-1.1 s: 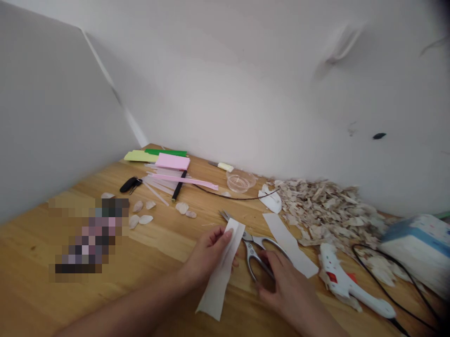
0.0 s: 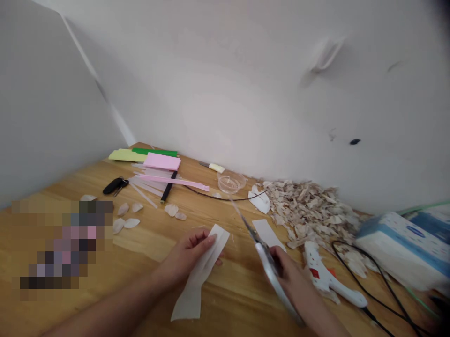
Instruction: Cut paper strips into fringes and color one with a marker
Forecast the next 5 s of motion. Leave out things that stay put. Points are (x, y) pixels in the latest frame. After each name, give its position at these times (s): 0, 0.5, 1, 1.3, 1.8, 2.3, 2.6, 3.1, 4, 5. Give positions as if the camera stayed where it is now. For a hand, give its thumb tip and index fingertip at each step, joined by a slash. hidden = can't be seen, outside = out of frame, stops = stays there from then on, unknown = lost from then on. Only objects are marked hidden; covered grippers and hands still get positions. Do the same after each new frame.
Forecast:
white paper strip: (200, 272) (200, 277) (201, 277) (203, 278) (214, 293) (215, 291) (225, 285) (223, 289) (232, 298) (235, 302)
silver scissors: (263, 250) (272, 258) (250, 259) (245, 253) (248, 259) stops
left hand: (218, 236)/(216, 246) (226, 245)/(216, 250) (227, 248)/(217, 256) (229, 250)/(221, 257) (242, 270)/(233, 276) (246, 280)/(237, 269) (243, 271)/(232, 246) (253, 279)/(238, 266) (254, 267)/(245, 283) (258, 283)/(255, 274)
right hand: (262, 265)/(265, 263) (260, 269)/(265, 272) (257, 276)/(261, 268) (253, 272)/(256, 260) (239, 249)/(238, 242) (238, 252)/(237, 257) (241, 244)/(240, 250) (251, 243)/(250, 247) (242, 245)/(242, 250) (242, 254)/(248, 256)

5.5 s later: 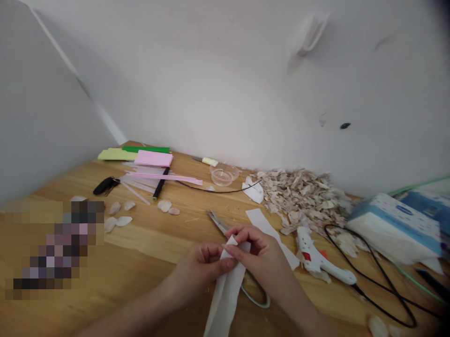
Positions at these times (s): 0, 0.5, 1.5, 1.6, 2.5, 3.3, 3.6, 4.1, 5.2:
left hand: (243, 261)/(239, 273) (244, 264)/(248, 276) (244, 272)/(243, 272) (244, 271)/(246, 274) (239, 269)/(240, 268) (238, 259)/(240, 262) (239, 254)/(242, 268) (236, 258)/(238, 276) (239, 266)/(250, 288)
right hand: (229, 245)/(235, 248) (227, 248)/(233, 249) (228, 247)/(232, 245) (229, 247)/(232, 245) (225, 244)/(227, 244) (225, 242)/(227, 243) (226, 243)/(229, 244) (228, 240)/(234, 232) (231, 242)/(233, 236)

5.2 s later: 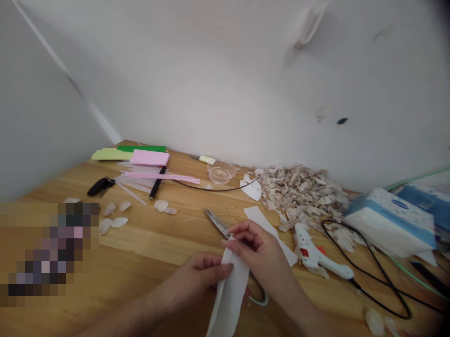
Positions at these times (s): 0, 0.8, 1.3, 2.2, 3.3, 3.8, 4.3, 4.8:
white paper strip: (231, 291) (235, 286) (235, 284) (234, 280) (230, 278) (234, 276) (239, 273) (241, 270)
left hand: (236, 266)/(248, 288) (237, 270)/(253, 288) (239, 268)/(252, 288) (234, 264)/(246, 296) (228, 259)/(237, 292) (234, 267)/(241, 302) (234, 269)/(245, 303) (234, 277)/(245, 302)
right hand: (228, 241)/(230, 235) (231, 235)/(236, 232) (233, 227)/(238, 225) (238, 220)/(243, 219) (242, 217)/(247, 217) (245, 216)/(249, 215) (249, 212)/(254, 211) (255, 209)/(259, 208)

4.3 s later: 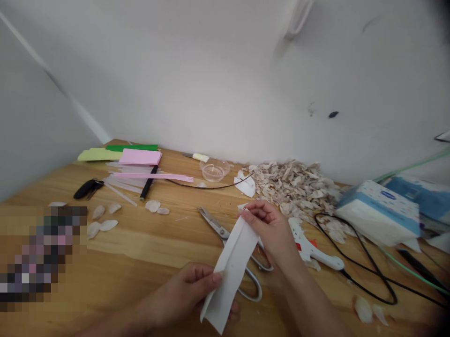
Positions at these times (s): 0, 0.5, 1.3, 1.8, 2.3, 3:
white paper strip: (231, 272) (233, 269) (237, 267) (235, 257) (233, 259) (193, 270)
left hand: (225, 269)/(237, 302) (225, 277)/(237, 301) (227, 291)/(240, 315) (224, 293)/(238, 307) (218, 301)/(223, 279) (204, 223)/(203, 235)
right hand: (241, 210)/(246, 209) (246, 207)/(251, 205) (251, 207)/(256, 205) (252, 207)/(257, 205) (242, 223)/(248, 219) (237, 249)/(237, 238)

